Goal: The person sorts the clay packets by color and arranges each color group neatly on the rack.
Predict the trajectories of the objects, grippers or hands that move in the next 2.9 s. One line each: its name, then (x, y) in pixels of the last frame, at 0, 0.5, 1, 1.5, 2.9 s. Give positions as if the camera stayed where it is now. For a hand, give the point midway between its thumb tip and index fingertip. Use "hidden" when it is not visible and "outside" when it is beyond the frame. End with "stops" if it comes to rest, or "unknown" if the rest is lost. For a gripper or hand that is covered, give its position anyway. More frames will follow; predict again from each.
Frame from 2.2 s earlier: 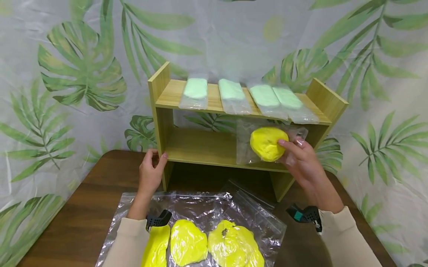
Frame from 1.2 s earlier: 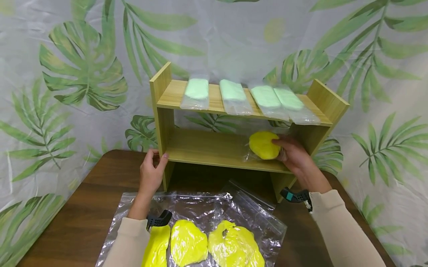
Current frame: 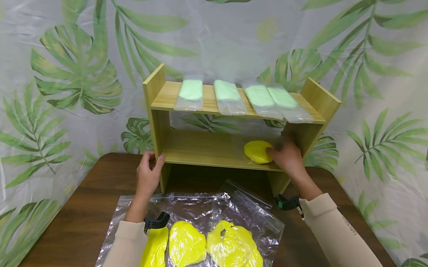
right hand: (276, 141) (273, 152) (271, 154) (261, 156) (287, 202)

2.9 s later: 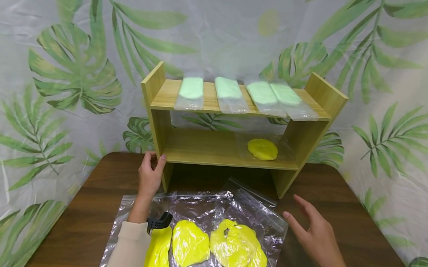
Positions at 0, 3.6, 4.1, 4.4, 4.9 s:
bagged mushroom-shaped yellow clay: (247, 245) hidden (274, 244) (284, 242) (306, 236)

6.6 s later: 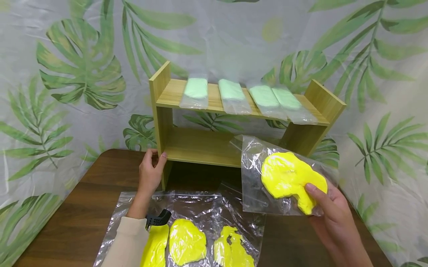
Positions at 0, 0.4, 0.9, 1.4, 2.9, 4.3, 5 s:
bagged mushroom-shaped yellow clay: (292, 179) (282, 163) (273, 147) (261, 136) hidden (239, 127) (239, 144)
right hand: (306, 180) (295, 165) (285, 148) (272, 135) unknown

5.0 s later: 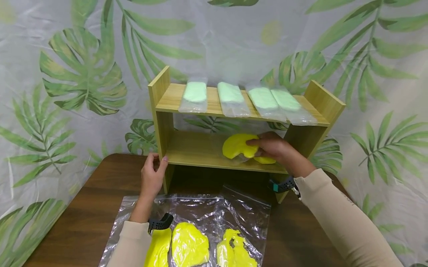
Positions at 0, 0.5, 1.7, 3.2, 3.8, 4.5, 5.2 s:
right hand: (254, 139) (257, 147) (260, 143) (272, 184) (273, 216) (267, 238) (266, 251)

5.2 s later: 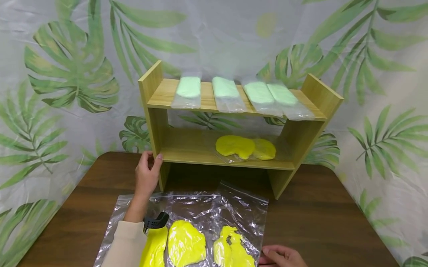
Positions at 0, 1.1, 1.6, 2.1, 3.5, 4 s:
bagged ragged yellow clay with holes: (233, 248) (245, 247) (252, 245) (257, 243) (266, 234) (272, 227)
right hand: (263, 248) (268, 242) (268, 239) (265, 243) (277, 232) (284, 225)

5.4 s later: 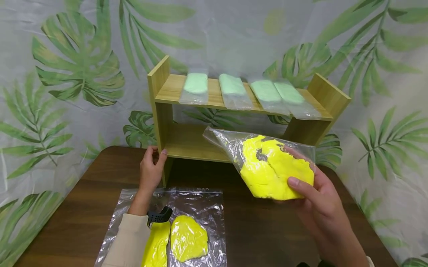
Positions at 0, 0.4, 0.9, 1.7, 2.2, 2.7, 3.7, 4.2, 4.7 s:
bagged ragged yellow clay with holes: (274, 170) (255, 150) (245, 138) (225, 121) (224, 122) (221, 135) (223, 144) stops
right hand: (288, 164) (269, 147) (257, 133) (237, 113) (234, 116) (232, 127) (242, 134) (259, 126) (266, 142)

